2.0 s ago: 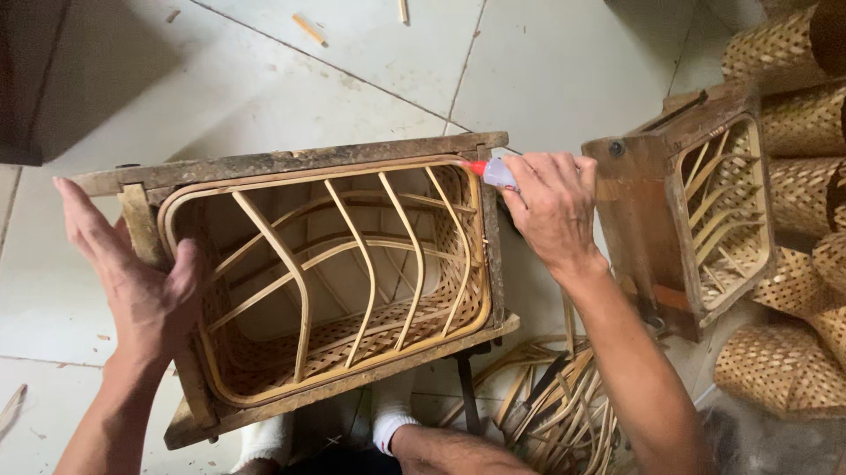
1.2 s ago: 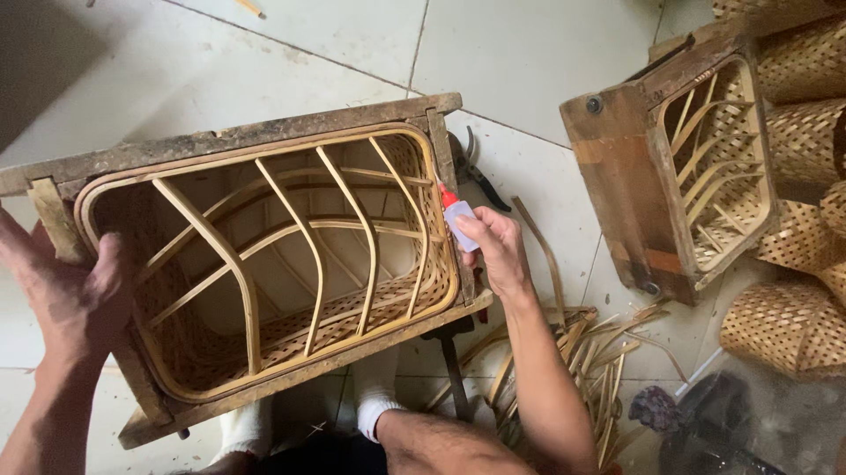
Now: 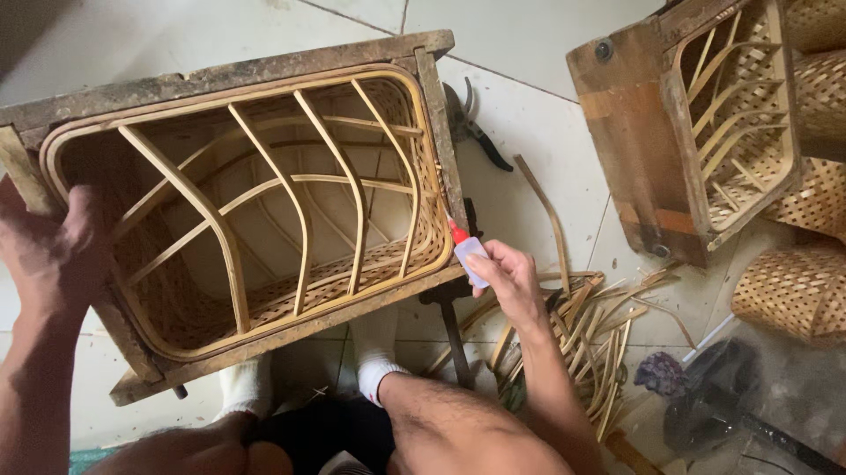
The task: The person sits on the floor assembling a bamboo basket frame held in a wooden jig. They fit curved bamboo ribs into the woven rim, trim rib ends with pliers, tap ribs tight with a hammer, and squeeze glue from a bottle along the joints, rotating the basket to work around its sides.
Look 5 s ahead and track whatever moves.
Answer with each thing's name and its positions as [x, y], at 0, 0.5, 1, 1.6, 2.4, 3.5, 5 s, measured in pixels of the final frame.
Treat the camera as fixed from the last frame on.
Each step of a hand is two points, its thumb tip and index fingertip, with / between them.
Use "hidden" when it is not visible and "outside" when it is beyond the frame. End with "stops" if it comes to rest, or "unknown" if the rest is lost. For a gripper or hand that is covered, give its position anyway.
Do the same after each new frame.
small glue bottle with red nozzle: [471, 256] [474, 283] [451, 295] [449, 290] [407, 290] [315, 287] [212, 241]
wooden jig holding a ribbed bamboo basket: [254, 211] [250, 207] [260, 191] [273, 169] [284, 166] [282, 140] [236, 126]
right hand: [476, 257]/[470, 265] [479, 284]/[471, 293] [448, 313]/[459, 277] [459, 301]/[456, 272] [417, 306]/[412, 271] [322, 303]/[313, 265] [229, 258]/[204, 227]

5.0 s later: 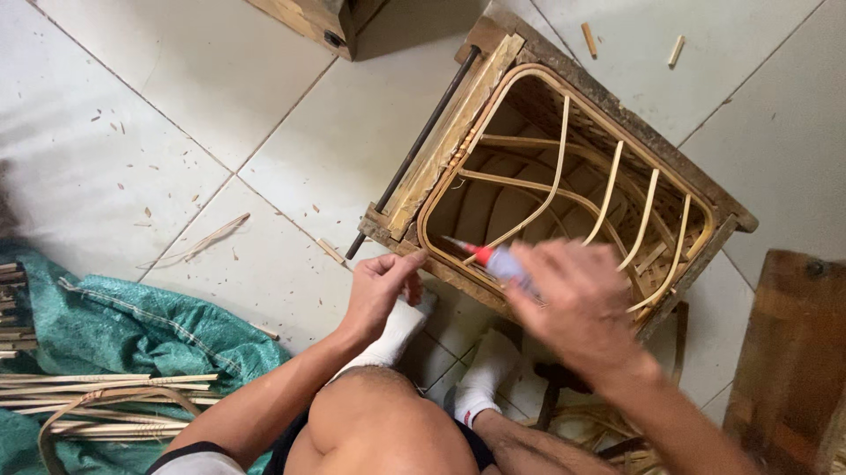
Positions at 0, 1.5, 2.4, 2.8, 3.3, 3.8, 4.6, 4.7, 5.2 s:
small glue bottle with red nozzle: [504, 264] [515, 120] [531, 74] [543, 54] [623, 113] [602, 118] [661, 165] [671, 176] [699, 206]
wooden jig holding a ribbed bamboo basket: [558, 191] [547, 207] [551, 210] [551, 208] [544, 216] [545, 218] [536, 222] [532, 222] [525, 220]
left hand: [420, 256]/[415, 286] [419, 252]/[406, 287] [416, 259]/[403, 292] [416, 260]/[403, 294] [409, 265]/[396, 297] [407, 266]/[397, 296] [396, 266]/[391, 294] [394, 267]/[390, 294] [385, 270]/[380, 297]
right hand: [503, 282]/[510, 253] [533, 107]/[523, 94] [560, 57]/[548, 46] [566, 36]/[564, 29] [611, 131]/[628, 99] [602, 143]/[625, 108] [655, 185]/[681, 156] [665, 192]/[691, 165] [693, 219]/[720, 194]

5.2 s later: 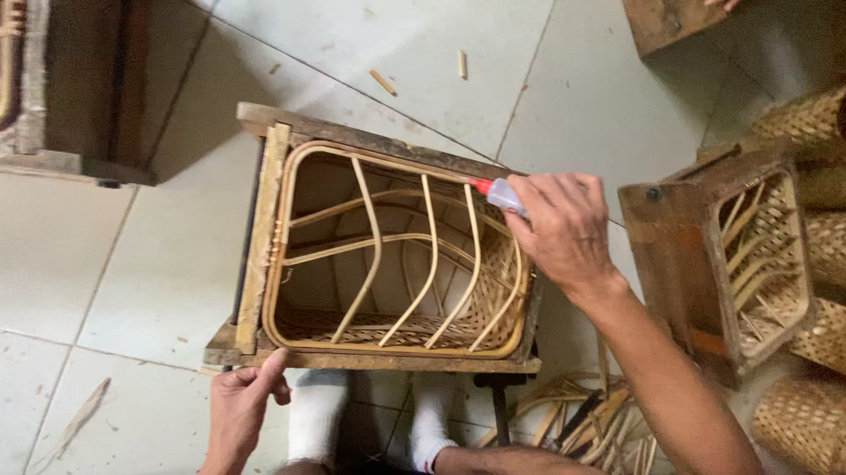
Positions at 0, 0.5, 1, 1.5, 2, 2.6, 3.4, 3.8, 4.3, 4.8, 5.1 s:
small glue bottle with red nozzle: [501, 194] [518, 201] [551, 213] [558, 288] [543, 286] [529, 329] [522, 383] [538, 403] [531, 383] [510, 386] [501, 382]
wooden jig holding a ribbed bamboo basket: [397, 251] [394, 256] [384, 260] [378, 258] [367, 258] [366, 256] [369, 248] [382, 248] [387, 247] [394, 248] [399, 248]
left hand: [279, 358]/[287, 386] [271, 359]/[277, 387] [264, 360]/[271, 382] [257, 361]/[267, 383] [251, 359]/[262, 380] [251, 359]/[268, 378] [264, 360]/[281, 386] [322, 357]/[325, 382] [322, 357]/[325, 379] [328, 355]/[329, 384] [331, 354]/[331, 382]
right hand: [504, 206]/[509, 179] [526, 216]/[530, 189] [555, 225]/[563, 202] [566, 285]/[543, 289] [554, 284]/[536, 293] [537, 328]/[524, 334] [529, 383]/[518, 392] [529, 416]/[544, 386] [535, 397]/[542, 369] [515, 400]/[520, 371] [506, 397]/[511, 368]

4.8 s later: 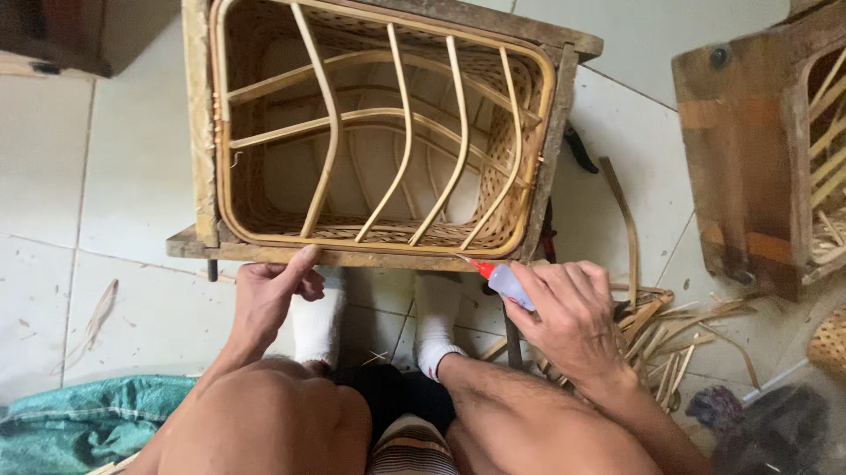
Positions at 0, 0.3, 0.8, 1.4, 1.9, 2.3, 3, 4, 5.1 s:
small glue bottle with red nozzle: [506, 282] [495, 278] [459, 274] [422, 263] [390, 256] [352, 249] [321, 236] [199, 130] [205, 72]
wooden jig holding a ribbed bamboo basket: [377, 132] [382, 131] [386, 128] [385, 115] [379, 113] [369, 109] [356, 99] [352, 106] [348, 107]
left hand: [308, 252]/[313, 283] [310, 251]/[315, 281] [318, 253]/[324, 276] [318, 251]/[323, 276] [309, 245]/[319, 267] [291, 241]/[307, 264] [267, 240]/[287, 263] [246, 218]/[265, 254] [245, 220]/[264, 254]
right hand: [512, 299]/[517, 265] [502, 295]/[506, 262] [463, 291]/[469, 257] [427, 283]/[430, 249] [396, 278]/[397, 239] [359, 267]/[358, 237] [327, 256]/[325, 222] [220, 114]/[187, 95] [213, 43]/[190, 30]

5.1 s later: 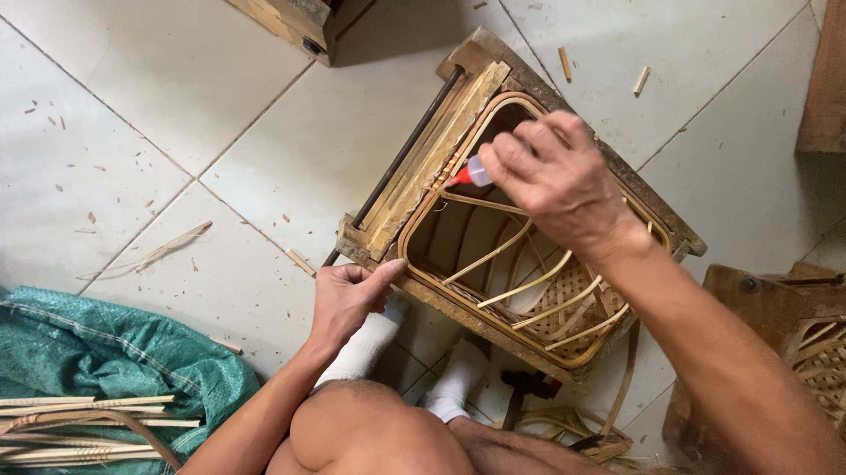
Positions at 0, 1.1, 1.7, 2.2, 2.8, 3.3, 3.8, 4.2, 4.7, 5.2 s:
small glue bottle with red nozzle: [477, 172] [540, 82] [450, 201] [530, 175] [542, 111] [540, 97] [584, 164] [598, 177] [659, 239] [655, 230]
wooden jig holding a ribbed bamboo basket: [529, 227] [533, 227] [532, 225] [534, 232] [531, 232] [532, 234] [534, 235] [531, 238] [515, 242] [515, 242]
left hand: [397, 264]/[386, 292] [393, 267]/[377, 298] [375, 262]/[359, 248] [389, 254]/[374, 225] [395, 252]/[376, 223] [392, 252]/[375, 224] [392, 254]/[373, 226] [389, 254]/[372, 226] [357, 238]/[353, 221] [354, 233]/[358, 226]
right hand: [498, 159]/[491, 144] [561, 67]/[555, 63] [470, 195]/[450, 175] [540, 185]/[544, 154] [568, 103]/[557, 83] [563, 88]/[561, 75] [577, 183]/[602, 159] [593, 193]/[616, 170] [648, 253]/[679, 231] [645, 242]/[675, 222]

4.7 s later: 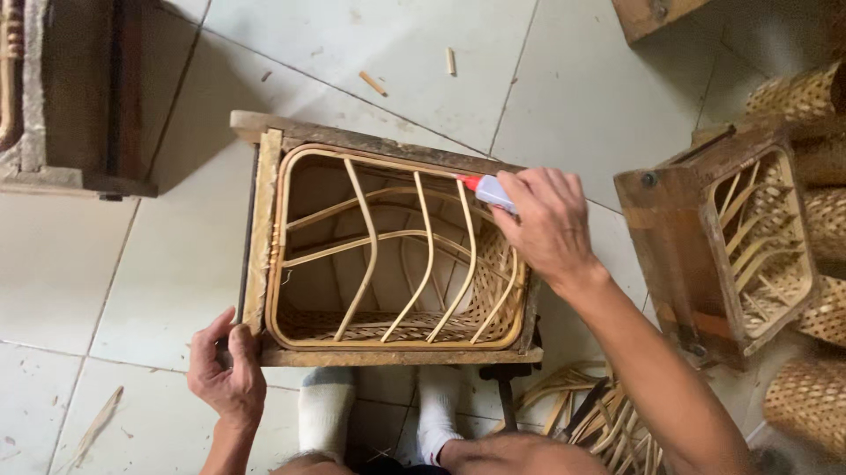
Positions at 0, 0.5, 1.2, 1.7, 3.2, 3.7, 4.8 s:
small glue bottle with red nozzle: [492, 190] [482, 185] [535, 199] [543, 205] [535, 334] [524, 372] [530, 380]
wooden jig holding a ribbed bamboo basket: [397, 251] [397, 251] [396, 255] [388, 258] [374, 257] [372, 254] [391, 248]
left hand: [240, 325]/[229, 312] [232, 324]/[235, 314] [225, 327]/[234, 319] [218, 328]/[229, 325] [214, 330]/[232, 332] [211, 330]/[232, 333] [295, 371]/[246, 319]
right hand: [494, 206]/[500, 175] [485, 198]/[489, 171] [539, 214]/[548, 188] [549, 221]/[557, 197] [547, 334]/[525, 342] [530, 373]/[515, 377] [532, 396]/[539, 366]

